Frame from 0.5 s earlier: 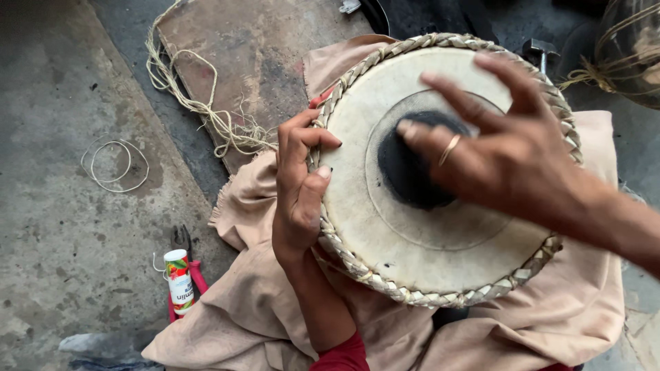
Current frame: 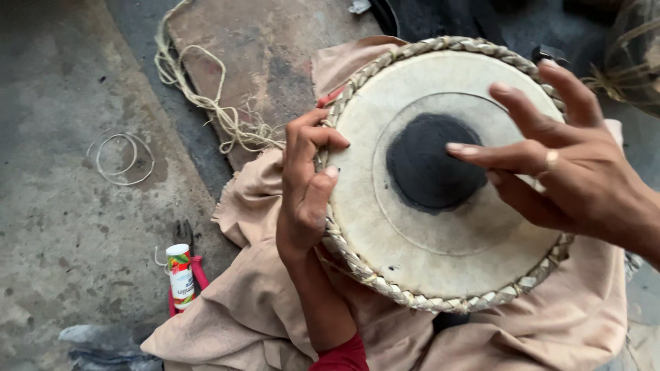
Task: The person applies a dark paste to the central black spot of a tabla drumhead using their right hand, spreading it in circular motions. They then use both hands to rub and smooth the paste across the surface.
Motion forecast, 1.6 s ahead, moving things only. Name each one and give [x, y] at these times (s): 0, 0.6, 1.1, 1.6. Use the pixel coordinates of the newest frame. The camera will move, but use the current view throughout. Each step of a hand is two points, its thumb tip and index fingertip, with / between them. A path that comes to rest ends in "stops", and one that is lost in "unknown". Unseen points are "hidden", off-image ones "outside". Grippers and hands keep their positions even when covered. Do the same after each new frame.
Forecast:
left hand: [330, 175]/[336, 141] [328, 179]/[335, 144] [329, 178]/[336, 144] [316, 165]/[308, 138]
right hand: [494, 164]/[470, 154] [492, 152]/[470, 133] [480, 159]/[463, 139] [564, 201]/[627, 169]

